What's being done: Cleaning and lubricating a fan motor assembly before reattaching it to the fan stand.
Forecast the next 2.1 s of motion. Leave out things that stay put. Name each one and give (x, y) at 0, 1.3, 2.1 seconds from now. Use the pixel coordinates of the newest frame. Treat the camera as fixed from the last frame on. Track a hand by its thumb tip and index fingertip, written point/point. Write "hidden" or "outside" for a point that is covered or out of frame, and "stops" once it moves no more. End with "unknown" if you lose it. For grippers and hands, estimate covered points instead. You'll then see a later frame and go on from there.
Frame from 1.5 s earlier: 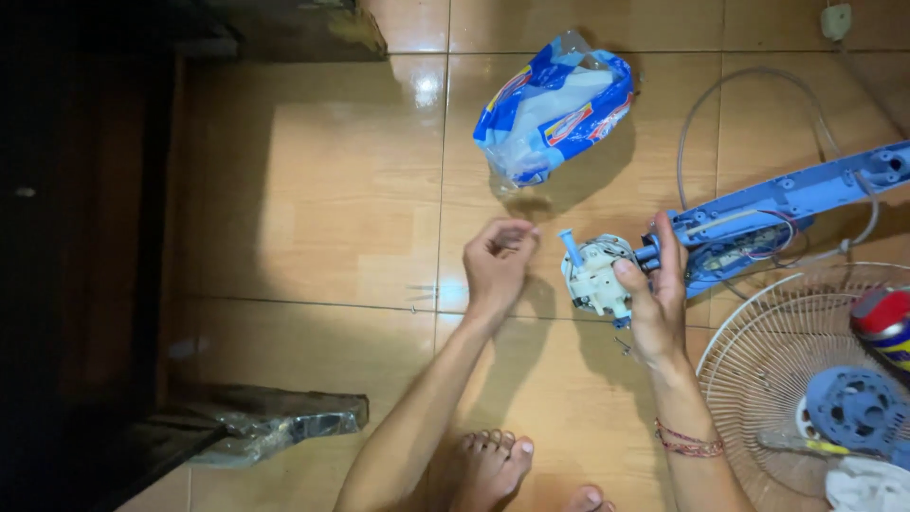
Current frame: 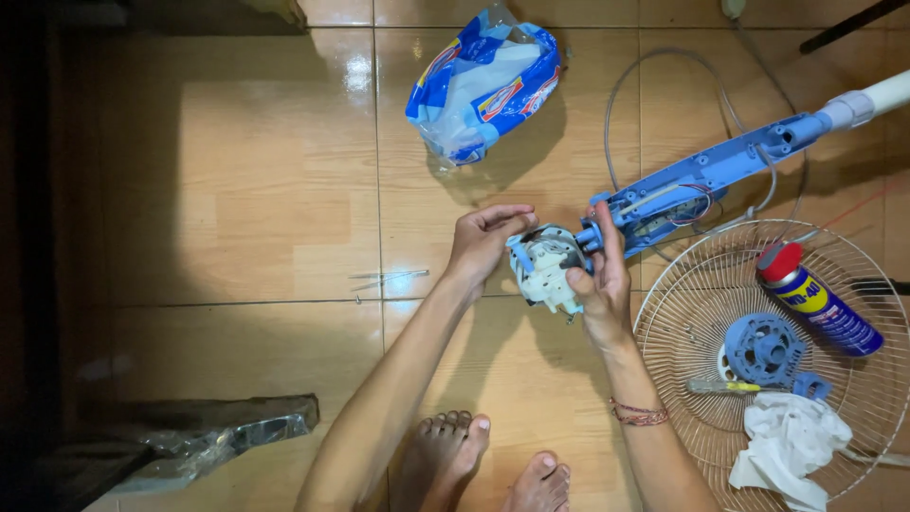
left hand: (538, 222)/(534, 209) (551, 227)/(560, 222) (548, 232)/(560, 221)

